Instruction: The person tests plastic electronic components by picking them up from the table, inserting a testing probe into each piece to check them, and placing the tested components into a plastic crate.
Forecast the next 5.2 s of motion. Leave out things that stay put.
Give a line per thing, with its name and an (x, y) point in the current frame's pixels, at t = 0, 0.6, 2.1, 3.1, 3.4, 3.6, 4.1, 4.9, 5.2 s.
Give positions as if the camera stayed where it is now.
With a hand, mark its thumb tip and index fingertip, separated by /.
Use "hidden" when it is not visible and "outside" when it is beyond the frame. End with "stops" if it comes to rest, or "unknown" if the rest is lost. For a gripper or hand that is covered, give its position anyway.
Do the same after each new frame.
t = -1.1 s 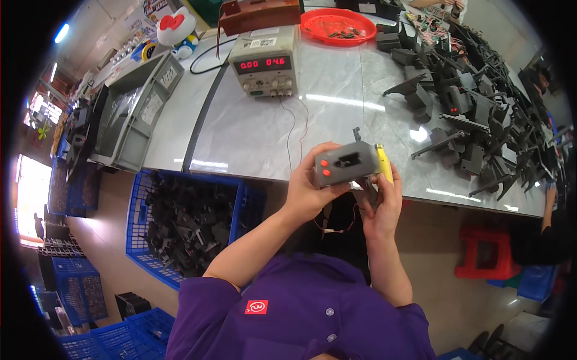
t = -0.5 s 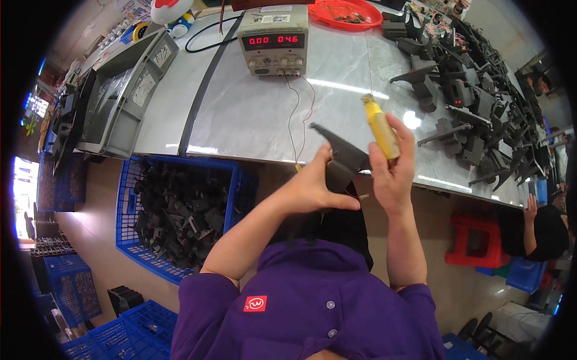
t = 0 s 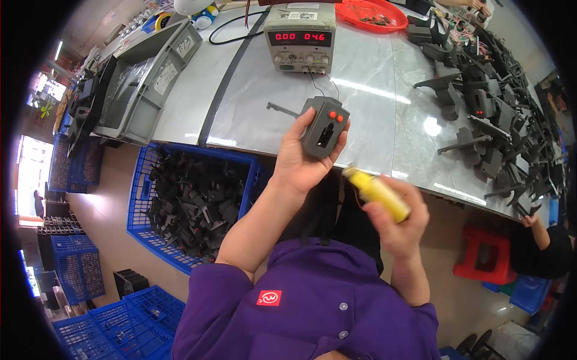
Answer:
gray plastic component with orange buttons: (323, 128) (341, 130) (338, 128) (335, 125) (294, 129) (291, 130) (332, 116) (212, 221) (165, 205)
yellow testing probe: (379, 194) (377, 171) (361, 185) (352, 181) (301, 195) (295, 196) (333, 184) (397, 105) (386, 108)
left hand: (310, 110)/(327, 109) (335, 121)/(351, 123) (339, 131)/(349, 129) (319, 124)/(335, 117) (287, 130)/(327, 113) (303, 137)/(324, 118) (337, 133)/(307, 101) (204, 223)/(209, 220) (160, 212)/(163, 212)
right hand: (369, 204)/(383, 177) (365, 170)/(368, 158) (355, 187)/(369, 147) (345, 186)/(361, 143) (299, 216)/(287, 183) (297, 214)/(283, 184) (351, 181)/(364, 153) (419, 89)/(416, 90) (418, 96)/(430, 85)

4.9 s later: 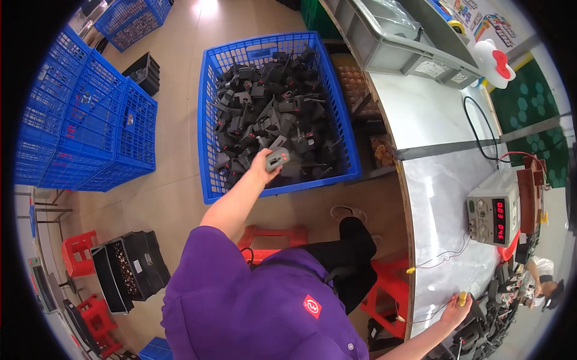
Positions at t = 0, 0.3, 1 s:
gray plastic component with orange buttons: (277, 157) (266, 92) hidden
left hand: (270, 149)/(276, 153) (255, 91)/(255, 92) (296, 198)/(297, 194)
right hand: (469, 297)/(467, 293) (467, 302)/(474, 302) (430, 348)/(436, 342)

